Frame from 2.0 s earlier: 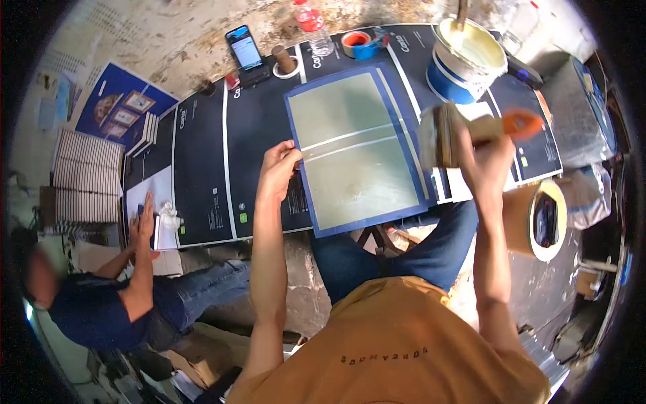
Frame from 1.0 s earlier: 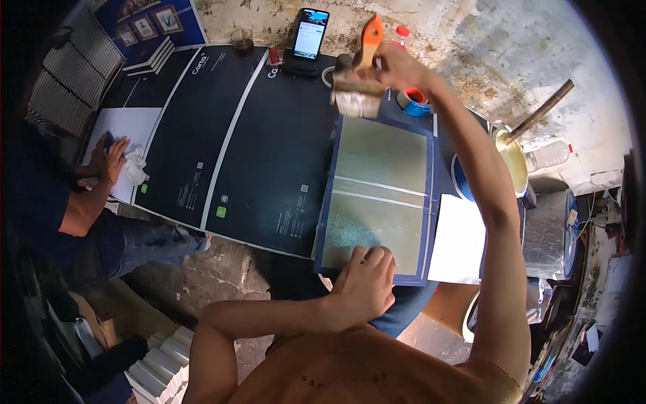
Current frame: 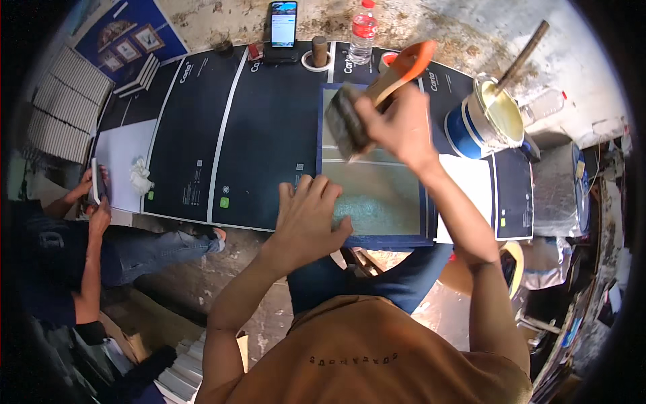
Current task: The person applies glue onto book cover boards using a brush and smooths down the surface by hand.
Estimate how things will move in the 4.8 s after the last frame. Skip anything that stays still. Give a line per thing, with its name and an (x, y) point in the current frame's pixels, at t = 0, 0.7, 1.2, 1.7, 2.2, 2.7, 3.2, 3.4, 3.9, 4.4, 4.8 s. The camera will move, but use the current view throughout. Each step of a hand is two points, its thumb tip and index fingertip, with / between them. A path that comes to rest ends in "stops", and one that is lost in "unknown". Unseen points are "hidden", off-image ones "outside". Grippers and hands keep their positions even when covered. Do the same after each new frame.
wide brush with orange-tipped wooden handle: (371, 99) (355, 115) (348, 110) (375, 112) (385, 106) (426, 121) (469, 146) (490, 136) (484, 174) (509, 195) (480, 176)
blue-edged book cover board: (373, 162) (375, 165) (374, 164) (374, 163) (371, 162) (371, 161) (375, 159) (367, 155) (365, 157) (228, 156) (240, 159)
left hand: (343, 221)/(338, 193) (340, 221)/(335, 201) (344, 219)/(334, 204) (345, 220)/(334, 203) (346, 219)/(333, 205) (345, 220)/(334, 202) (344, 213)/(335, 194) (311, 150)/(304, 144) (317, 152)/(314, 151) (192, 160)/(191, 159) (261, 143)/(250, 118)
right hand: (357, 99)/(372, 102) (344, 117)/(358, 114) (338, 124)/(350, 109) (361, 129)/(379, 109) (377, 126)/(388, 108) (407, 123)/(419, 108) (453, 154)/(479, 148) (467, 135)/(479, 133) (481, 163)/(484, 171) (508, 188)/(505, 196) (473, 165)/(477, 170)

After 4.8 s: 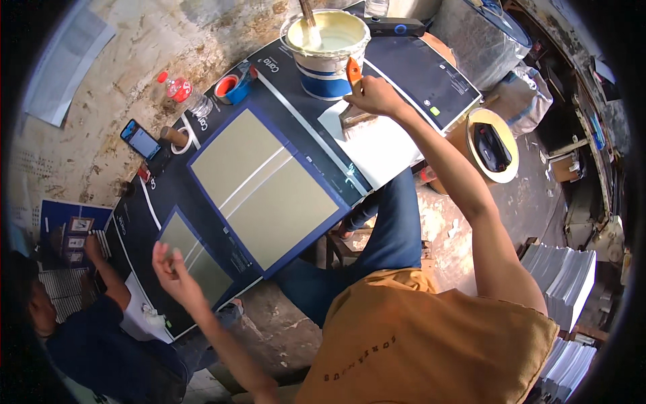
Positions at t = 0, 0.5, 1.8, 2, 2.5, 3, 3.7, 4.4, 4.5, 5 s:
wide brush with orange-tipped wooden handle: (356, 103) (353, 99) (353, 99) (353, 99) (353, 99) (355, 103) (373, 96) (351, 101) stops
left hand: (174, 252)/(158, 242) (281, 222)/(266, 206) (289, 232)/(273, 214) (288, 228)/(271, 212) (295, 221)/(278, 204) (296, 219)/(278, 200) (292, 222)/(278, 210) (288, 228)/(273, 216) (288, 229)/(273, 215) (286, 234)/(270, 221)
right hand: (346, 99)/(358, 97) (392, 48)/(397, 43) (387, 3)/(399, 3) (413, 33)/(406, 44) (354, 79)/(376, 77) (347, 96)/(361, 97) (370, 86)/(381, 91) (379, 16)/(387, 14) (375, 18)/(383, 14) (370, 21)/(376, 18)

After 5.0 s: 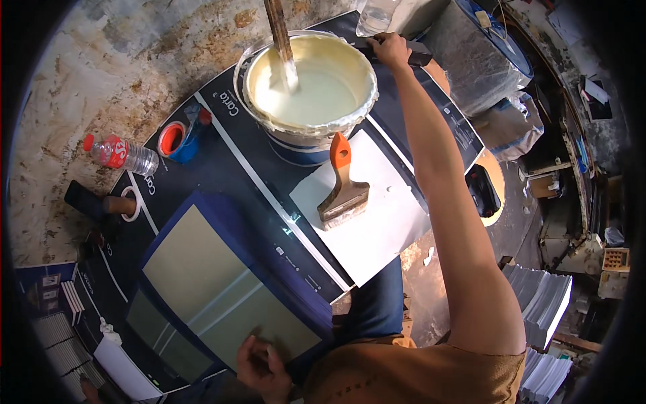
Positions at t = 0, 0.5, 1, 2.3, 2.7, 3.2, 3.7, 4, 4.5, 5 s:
wide brush with orange-tipped wooden handle: (343, 186) (343, 186) (343, 186) (348, 44) (341, 33) (329, 1) (158, 250) (297, 217) (325, 327) (308, 360)
left hand: (267, 349)/(248, 336) (268, 349)/(249, 336) (272, 348)/(253, 334) (281, 350)/(262, 339) (283, 349)/(264, 338) (228, 352)/(236, 332) (218, 374)/(224, 349) (217, 387)/(227, 356) (211, 390)/(223, 358) (210, 388)/(218, 357)
right hand: (368, 40)/(376, 36) (368, 39)/(375, 36) (368, 40)/(375, 39) (356, 18)/(368, 20) (332, 7)/(348, 18) outside (145, 258)/(138, 232) (268, 206)/(269, 178) (299, 322)/(313, 308) (294, 360)/(301, 343)

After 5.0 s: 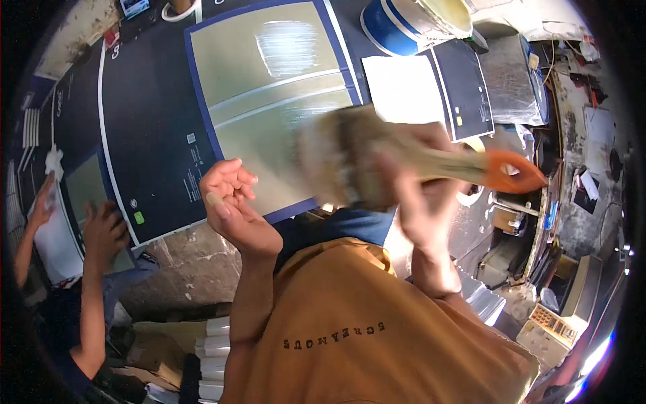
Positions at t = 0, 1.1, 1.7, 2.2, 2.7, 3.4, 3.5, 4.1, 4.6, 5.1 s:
wide brush with orange-tipped wooden handle: (404, 162) outside outside outside outside (410, 56) (440, 60) (390, 42) (391, 128) (395, 174)
left hand: (207, 200)/(238, 160) (243, 188)/(265, 158) (239, 191)/(269, 166) (237, 189)/(269, 174) (254, 181)/(268, 158) (223, 195)/(244, 152) (219, 200)/(247, 153) (201, 230)/(232, 158) (201, 222)/(230, 158) (205, 209)/(235, 153)
right hand: (396, 152)/(408, 135) outside outside outside outside (400, 50)/(407, 47) (421, 48)/(425, 46) (367, 31)/(379, 28) (375, 116)/(389, 110) (385, 169)/(392, 158)

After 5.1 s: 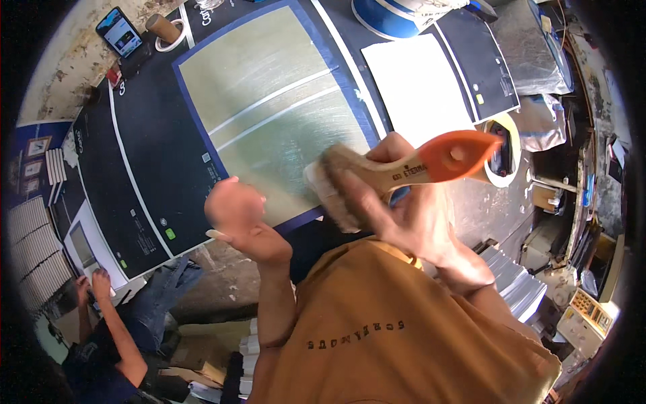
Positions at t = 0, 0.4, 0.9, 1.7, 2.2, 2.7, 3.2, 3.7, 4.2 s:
wide brush with orange-tipped wooden handle: (389, 177) (402, 170) (327, 93) (231, 166) (218, 167) (273, 236) (252, 205) (322, 303) (262, 198)
blue-edged book cover board: (277, 109) (277, 109) (283, 109) (299, 105) (301, 97) (287, 95) (283, 95) (285, 92) (275, 100)
left hand: (206, 236)/(233, 177) (206, 233)/(233, 177) (194, 19)/(206, 44) outside/(228, 36) outside/(236, 24) (252, 5)/(228, 26) (256, 8)/(227, 36) (248, 3)/(220, 28) (249, 8)/(232, 37)
right hand: (374, 174)/(382, 160) (393, 173)/(406, 158) (318, 110)/(311, 84) (228, 165)/(196, 154) (232, 181)/(205, 168) (273, 227)/(240, 218) (265, 230)/(236, 214) (328, 288)/(301, 282) (278, 216)/(237, 204)

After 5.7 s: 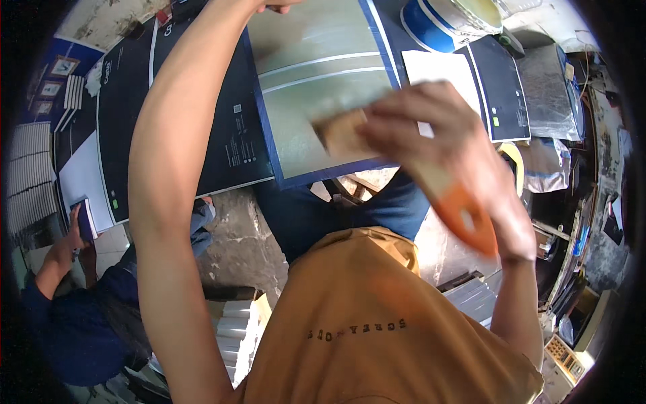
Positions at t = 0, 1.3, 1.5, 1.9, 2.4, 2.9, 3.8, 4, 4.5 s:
wide brush with orange-tipped wooden handle: (404, 162) (520, 168) (461, 150) (499, 114) outside outside (282, 4) outside (436, 5)
blue-edged book cover board: (323, 71) (344, 74) (360, 65) (327, 59) (312, 54) (304, 58) (321, 60) (328, 62) (327, 65)
left hand: outside (315, 21)/(286, 23) (306, 169)/(299, 153) (309, 199)/(298, 173) (320, 198)/(297, 177) (321, 204)/(297, 178) (297, 149)/(280, 112) (300, 150)/(282, 109) (298, 150)/(277, 111)
right hand: (399, 160)/(373, 134) (512, 169)/(516, 153) (434, 143)/(444, 134) (481, 108)/(488, 103) outside outside outside outside (412, 2)/outside

